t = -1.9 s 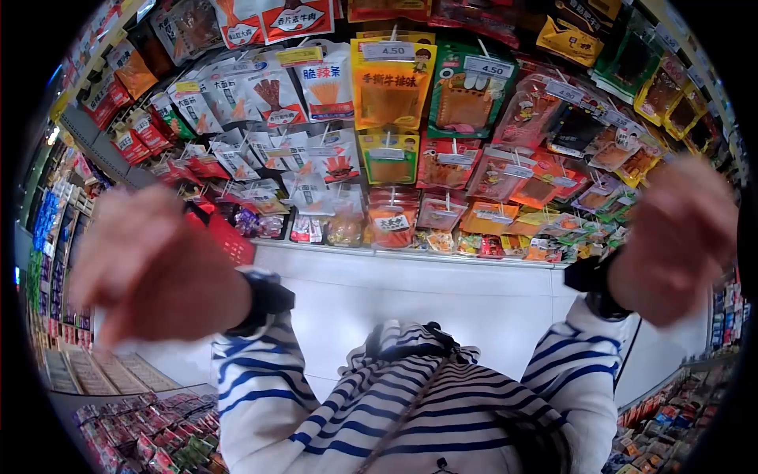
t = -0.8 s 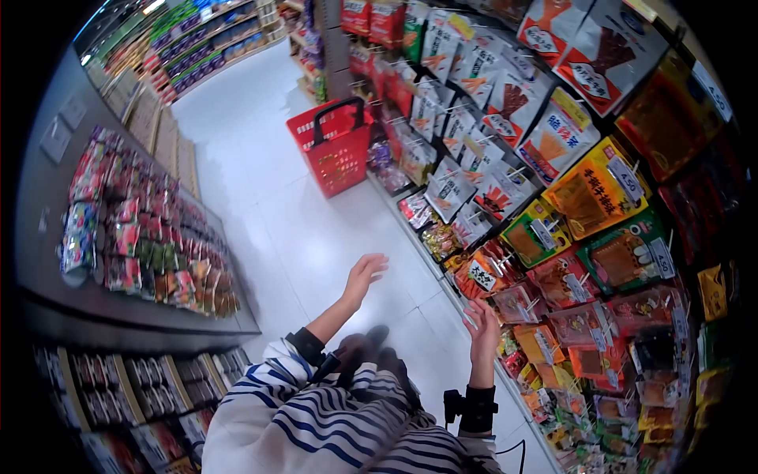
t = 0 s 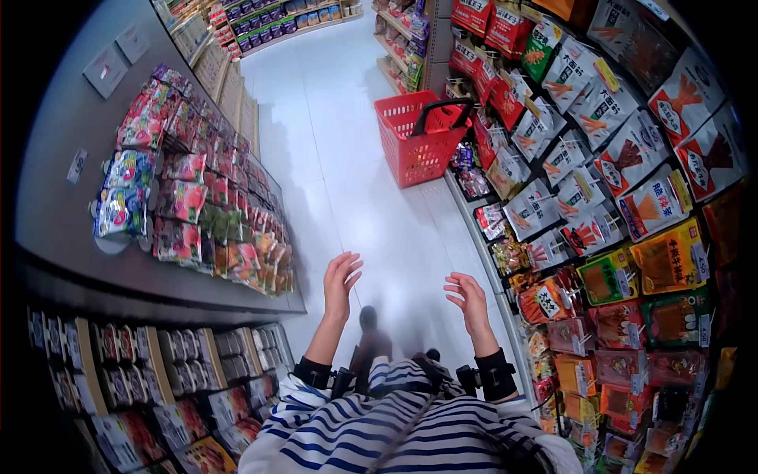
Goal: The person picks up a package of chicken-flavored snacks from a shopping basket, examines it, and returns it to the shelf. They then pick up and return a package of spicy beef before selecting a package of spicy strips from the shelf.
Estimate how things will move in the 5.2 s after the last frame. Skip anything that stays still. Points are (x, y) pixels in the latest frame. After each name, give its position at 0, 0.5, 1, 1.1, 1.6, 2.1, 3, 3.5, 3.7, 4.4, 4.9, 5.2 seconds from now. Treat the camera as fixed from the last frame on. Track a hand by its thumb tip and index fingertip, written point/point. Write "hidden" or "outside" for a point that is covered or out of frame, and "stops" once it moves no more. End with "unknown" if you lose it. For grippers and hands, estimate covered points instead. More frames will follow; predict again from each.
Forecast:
left hand: (345, 263)/(350, 254) (285, 204)/(290, 201) (321, 111)/(325, 117) (326, 95)/(330, 101) (331, 70)/(334, 76) (341, 58)/(343, 63) (395, 64)/(397, 68) (397, 77)/(398, 81) (397, 91)/(398, 94) (407, 130)/(406, 133) (409, 146)/(411, 146) (407, 153)/(409, 152)
right hand: (464, 279)/(453, 275) (386, 196)/(379, 197) (405, 117)/(398, 119) (404, 107)/(398, 109) (404, 88)/(400, 90) (392, 83)/(389, 85) (424, 93)/(424, 94) (409, 98)/(407, 99) (404, 101)/(402, 102) (430, 127)/(429, 127) (440, 134)/(439, 135) (439, 137)/(438, 137)

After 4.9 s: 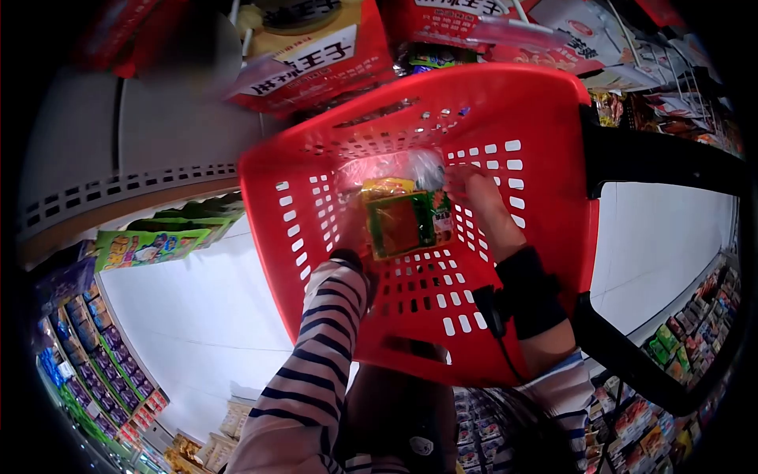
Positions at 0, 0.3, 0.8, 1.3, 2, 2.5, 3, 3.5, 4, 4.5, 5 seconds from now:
left hand: (370, 214)/(362, 204) (374, 214)/(367, 204) (412, 237)/(395, 238) outside unknown
right hand: (460, 170)/(447, 169) (463, 174)/(451, 173) (476, 197)/(458, 191) unknown

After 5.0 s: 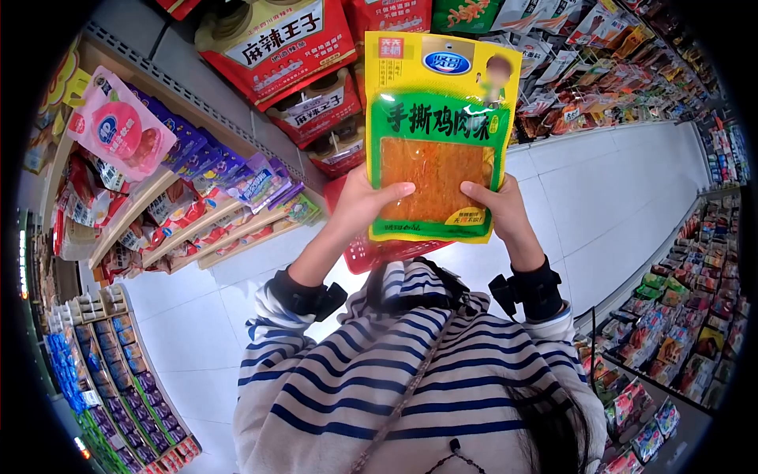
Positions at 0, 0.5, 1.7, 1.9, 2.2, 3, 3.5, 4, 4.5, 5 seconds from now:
yellow and green chicken-flavored snack package: (438, 139) (431, 152) (498, 212) (536, 225) (596, 247) (657, 209) (672, 195) (696, 205) (698, 189) (698, 159)
left hand: (410, 187)/(408, 164) (401, 196)/(398, 173) (460, 243)/(462, 223) (501, 255)/(503, 234) (573, 274)/(572, 254) (645, 218)/(644, 206) (665, 197)/(664, 188) (691, 208)/(691, 199) (696, 187)/(693, 179) (696, 155)/(694, 153)
right hand: (464, 186)/(463, 172) (453, 196)/(453, 187) (497, 251)/(499, 235) (538, 262)/(538, 246) (592, 280)/(592, 265) (655, 234)/(653, 222) (668, 213)/(666, 204) (693, 218)/(692, 212) (696, 201)/(694, 195) (697, 171)/(695, 167)

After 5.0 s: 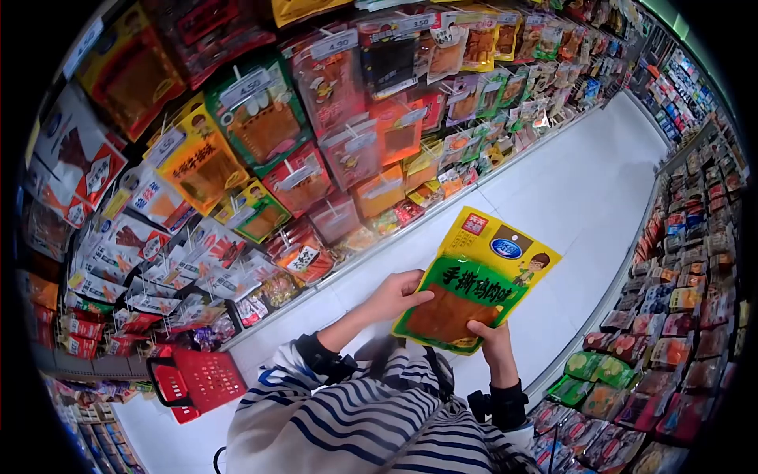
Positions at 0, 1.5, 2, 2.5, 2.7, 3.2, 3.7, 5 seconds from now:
yellow and green chicken-flavored snack package: (474, 286) (547, 182) (556, 191) (561, 196) (554, 197) (511, 219) (425, 291) (342, 436)
left hand: (432, 295)/(438, 283) (545, 207)/(537, 200) (551, 223)/(539, 208) (558, 222)/(546, 217) (554, 224)/(540, 222) (513, 261)/(502, 255) (431, 326)/(419, 313) (335, 456)/(343, 422)
right hand: (470, 324)/(477, 304) (565, 204)/(554, 192) (570, 214)/(562, 203) (570, 218)/(565, 210) (565, 219)/(557, 209) (531, 242)/(520, 228) (476, 290)/(455, 271) (373, 416)/(354, 408)

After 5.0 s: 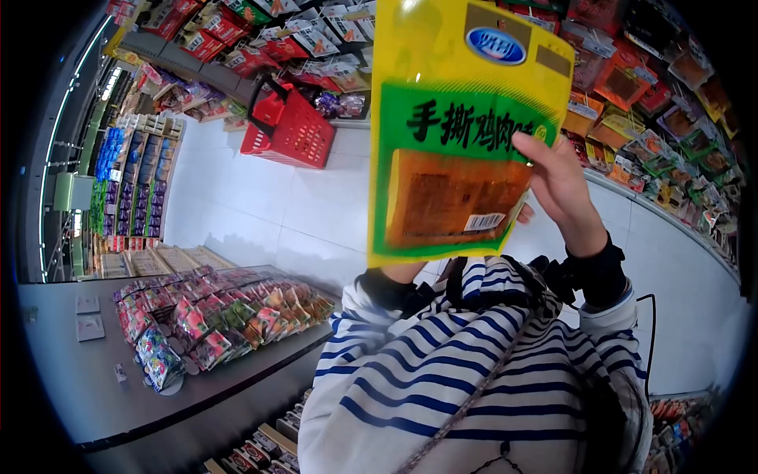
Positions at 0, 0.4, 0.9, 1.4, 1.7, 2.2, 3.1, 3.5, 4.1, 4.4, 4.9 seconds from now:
yellow and green chicken-flavored snack package: (464, 140) (507, 125) (502, 109) (506, 110) (505, 109) (502, 111) (497, 118) (500, 121) (494, 84) (562, 112) (533, 149)
left hand: (412, 176)/(452, 160) (432, 208)/(435, 164) (447, 202)/(436, 154) (450, 210)/(440, 160) (450, 206)/(438, 154) (450, 206)/(439, 155) (440, 206)/(432, 160) (439, 202)/(434, 160) (453, 189)/(459, 152) (498, 210)/(522, 180) (427, 191)/(430, 162)
right hand: (524, 137)/(509, 121) (570, 123)/(557, 102) (556, 196)/(543, 158) (561, 199)/(550, 161) (565, 197)/(553, 159) (563, 198)/(549, 159) (548, 201)/(540, 173) (546, 204)/(541, 177) (542, 172)/(557, 117) (557, 154)/(550, 130) (582, 173)/(557, 155)

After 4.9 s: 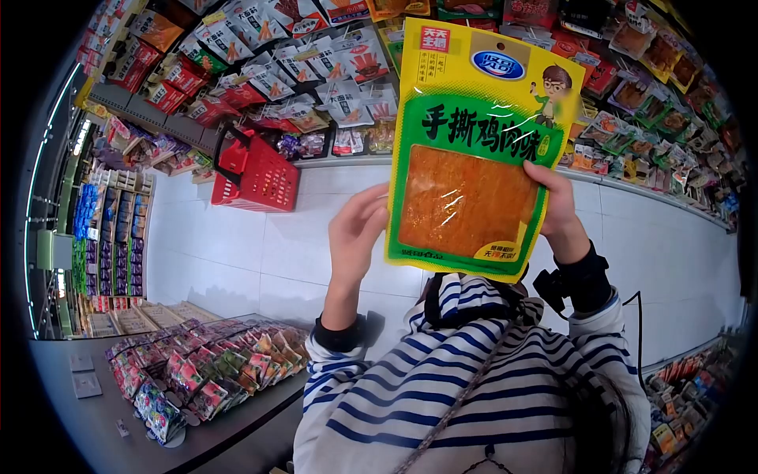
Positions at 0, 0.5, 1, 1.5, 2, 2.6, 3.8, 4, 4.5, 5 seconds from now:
yellow and green chicken-flavored snack package: (476, 152) (457, 163) (430, 169) (442, 163) (497, 121) (537, 98) (484, 103) (452, 99) (386, 102) (401, 106)
left hand: (384, 210)/(382, 183) (374, 220)/(374, 200) (369, 221)/(370, 207) (379, 214)/(380, 203) (429, 157)/(428, 149) (481, 114)/(476, 103) (455, 140)/(452, 133) (428, 131)/(421, 123) (364, 127)/(361, 119) (381, 125)/(377, 118)
right hand: (527, 163)/(500, 152) (503, 176)/(477, 169) unknown

